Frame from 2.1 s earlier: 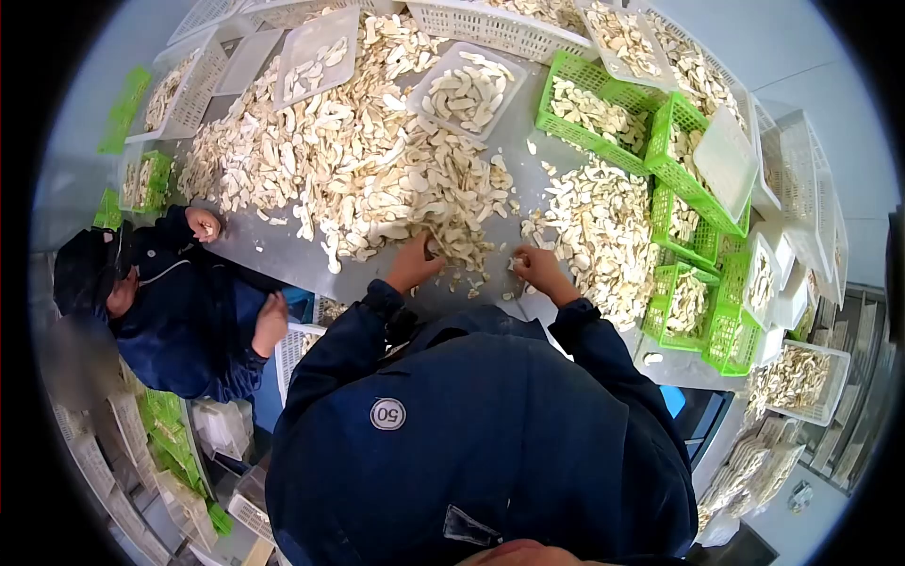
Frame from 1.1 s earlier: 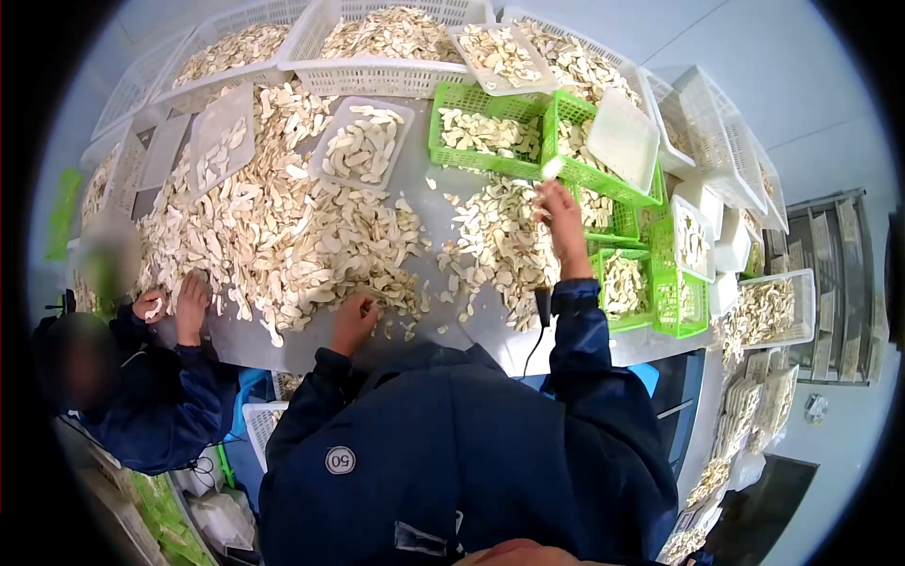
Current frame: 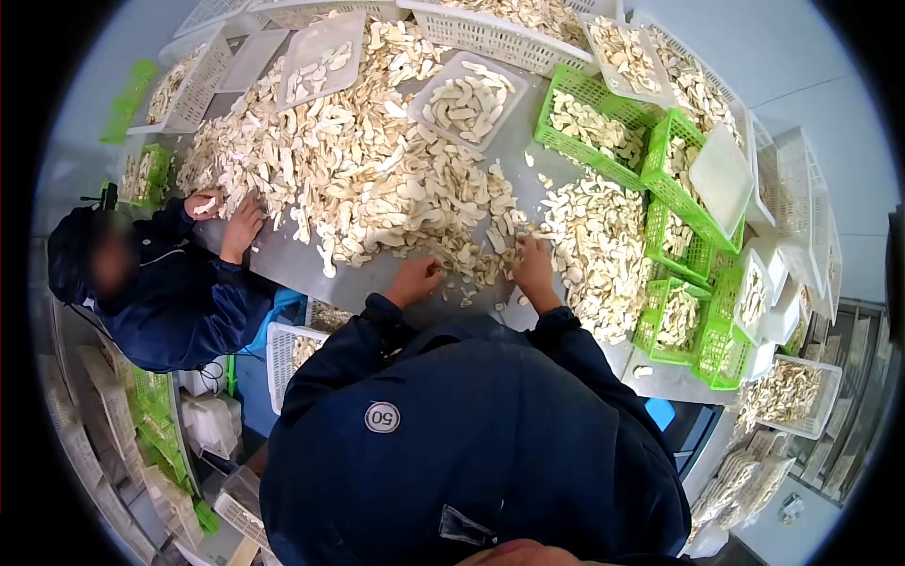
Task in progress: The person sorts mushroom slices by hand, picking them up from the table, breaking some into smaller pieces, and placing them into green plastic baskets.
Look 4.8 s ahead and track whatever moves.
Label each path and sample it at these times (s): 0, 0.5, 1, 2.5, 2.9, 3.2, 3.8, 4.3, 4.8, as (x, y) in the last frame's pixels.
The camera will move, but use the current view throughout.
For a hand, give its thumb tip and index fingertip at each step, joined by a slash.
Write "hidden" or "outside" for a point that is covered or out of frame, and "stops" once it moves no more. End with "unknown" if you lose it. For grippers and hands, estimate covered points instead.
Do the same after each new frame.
long mushroom slice: hidden (496, 237) (512, 256) hidden hidden hidden hidden hidden hidden
left hand: (441, 274)/(436, 268) (445, 275)/(440, 269) (445, 274)/(442, 271) (448, 261)/(455, 271) (433, 261)/(434, 256) (439, 271)/(448, 253) (446, 253)/(448, 264) (456, 272)/(450, 269) (455, 277)/(455, 273)
right hand: (518, 258)/(519, 238) (499, 250)/(504, 240) (522, 266)/(521, 277) (477, 272)/(473, 267) (497, 263)/(500, 248) (482, 317)/(476, 309) (469, 272)/(465, 262) (474, 277)/(470, 271) (469, 279)/(466, 271)

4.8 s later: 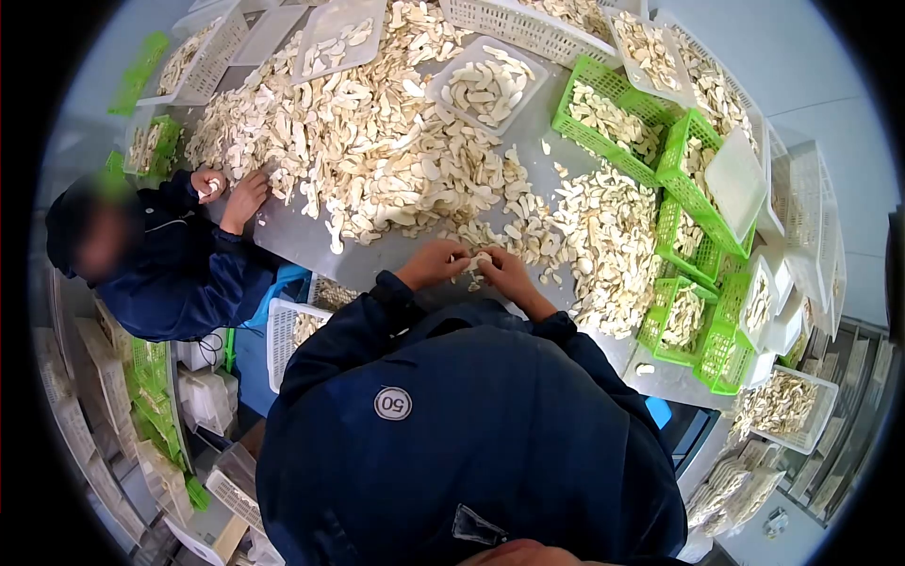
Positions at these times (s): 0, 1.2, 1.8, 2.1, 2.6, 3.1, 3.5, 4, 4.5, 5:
small bunch of mushroom slices: hidden (444, 257) (416, 264) (420, 260) (423, 262) (430, 262) stops
broad mushroom slice: hidden hidden hidden hidden (475, 262) (455, 257) hidden hidden hidden hidden
left hand: (466, 259)/(466, 256) (442, 228)/(455, 228) (422, 232)/(428, 239) (428, 237)/(433, 238) (435, 237)/(441, 236) (439, 235)/(448, 242) (437, 239)/(444, 240) (448, 243)/(453, 243) stops
right hand: (480, 262)/(477, 255) (485, 263)/(485, 262) (458, 257)/(465, 245) (477, 256)/(480, 245) (489, 268)/(492, 258) (472, 269)/(473, 259) (502, 234)/(507, 228) (513, 243)/(514, 248) (543, 259)/(540, 267) (533, 255)/(539, 251)

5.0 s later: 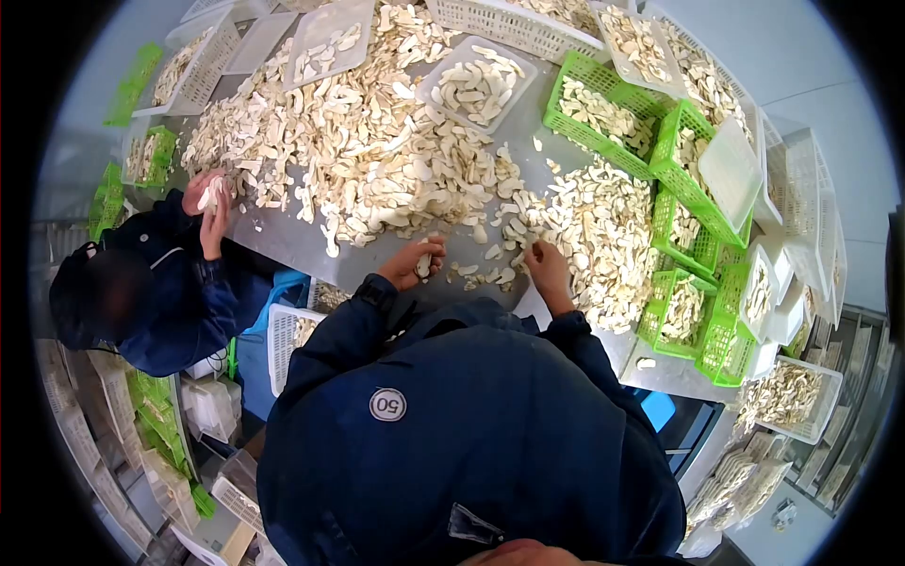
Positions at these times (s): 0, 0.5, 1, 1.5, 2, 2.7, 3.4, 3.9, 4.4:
small bunch of mushroom slices: (424, 265) (423, 265) (424, 262) (423, 265) (399, 255) (393, 266) (413, 255) (415, 252) (421, 248)
left hand: (439, 247)/(444, 241) (438, 247)/(439, 243) (441, 242)/(443, 239) (439, 246)/(440, 246) (404, 232)/(404, 231) (398, 243)/(398, 239) (421, 233)/(424, 229) (424, 231)/(425, 227) (433, 226)/(435, 223)
right hand: (527, 251)/(534, 247) (534, 244)/(545, 247) (535, 268)/(545, 270) (474, 301)/(473, 302) (433, 277)/(425, 286) (555, 222)/(543, 218) (531, 235)/(532, 231) (529, 209)/(536, 205) (516, 193)/(515, 174)

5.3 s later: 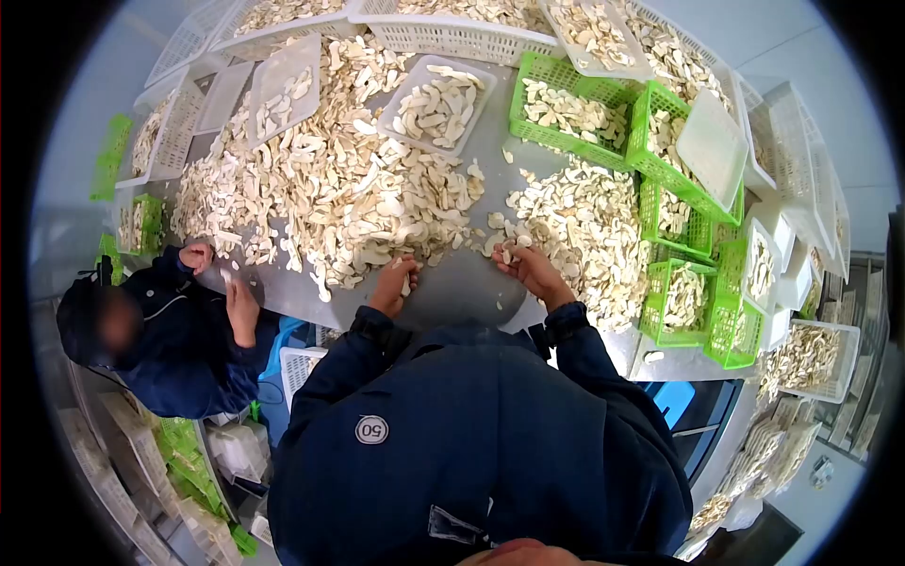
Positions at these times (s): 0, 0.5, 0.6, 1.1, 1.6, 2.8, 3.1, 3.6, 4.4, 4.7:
pale mushroom slice: (505, 256) (504, 256) (506, 256) (542, 188) hidden hidden hidden hidden hidden hidden
narrow mushroom slice: hidden hidden hidden hidden hidden (508, 246) (502, 252) (505, 264) hidden hidden
left hand: (413, 263)/(414, 257) (411, 263)/(413, 257) (412, 263)/(414, 257) (409, 263)/(411, 259) (412, 262)/(415, 261) (424, 265)/(432, 268) stops
right hand: (515, 244)/(503, 242) (517, 246)/(495, 247) (517, 247)/(497, 250) (546, 189)/(537, 187) (503, 251)/(505, 240) (503, 259)/(501, 259) (505, 254)/(495, 254) (505, 252)/(497, 255) (496, 251)/(504, 247) (507, 232)/(517, 227)

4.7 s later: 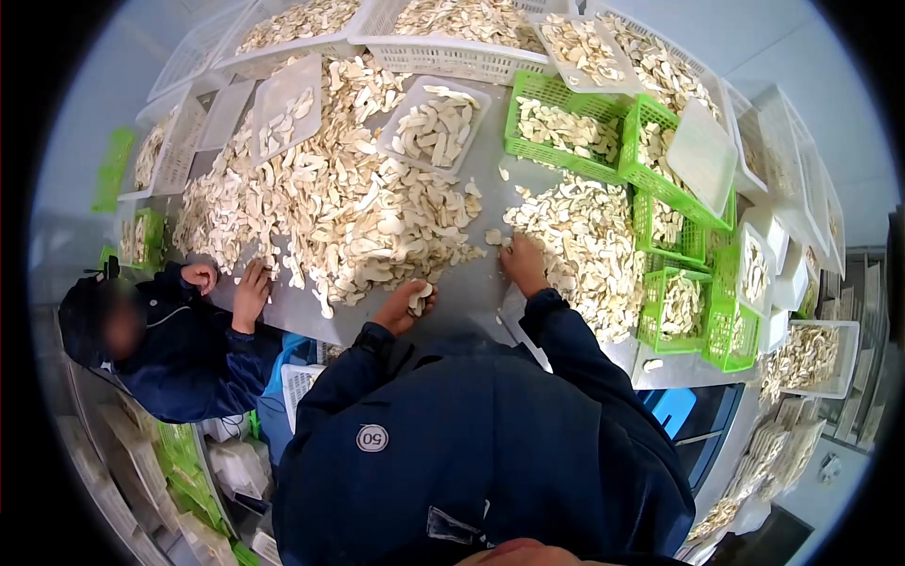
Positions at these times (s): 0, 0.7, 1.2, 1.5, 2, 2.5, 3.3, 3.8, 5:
curved white mushroom slice: hidden (528, 257) (530, 258) (519, 258) (564, 170) hidden hidden hidden hidden
right hand: (504, 247)/(514, 243) (524, 259)/(515, 255) (548, 245)/(521, 244) (530, 254)/(510, 248) (567, 179)/(558, 173) (481, 342)/(475, 340) (460, 237)/(460, 213) (498, 285)/(501, 279) (485, 280)/(481, 268)

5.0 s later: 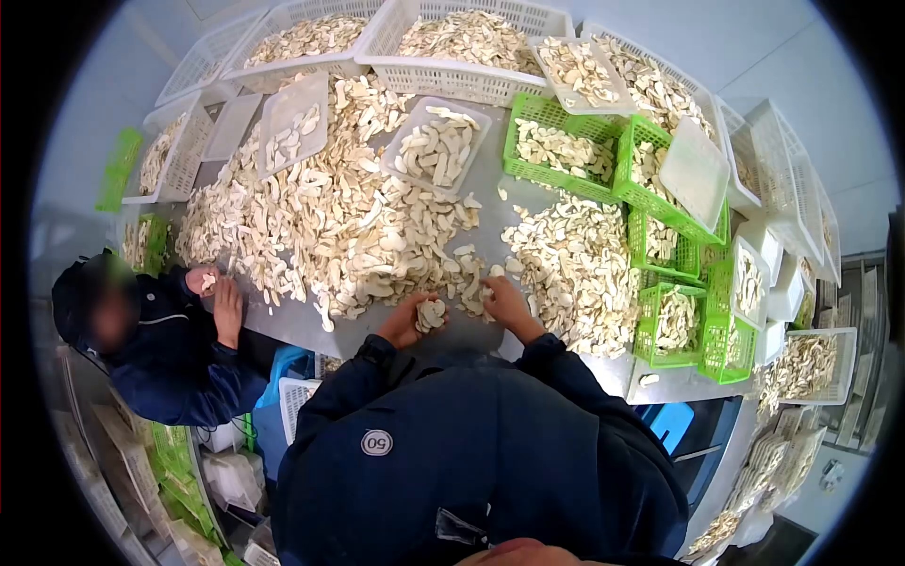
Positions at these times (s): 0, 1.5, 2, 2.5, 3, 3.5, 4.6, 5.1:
right hand: (484, 296)/(480, 284) (491, 285)/(491, 274) (431, 321)/(427, 304) (438, 313)/(440, 300) (440, 313)/(442, 300) (441, 315)/(449, 308) (487, 279)/(490, 264) (485, 289)/(486, 286)

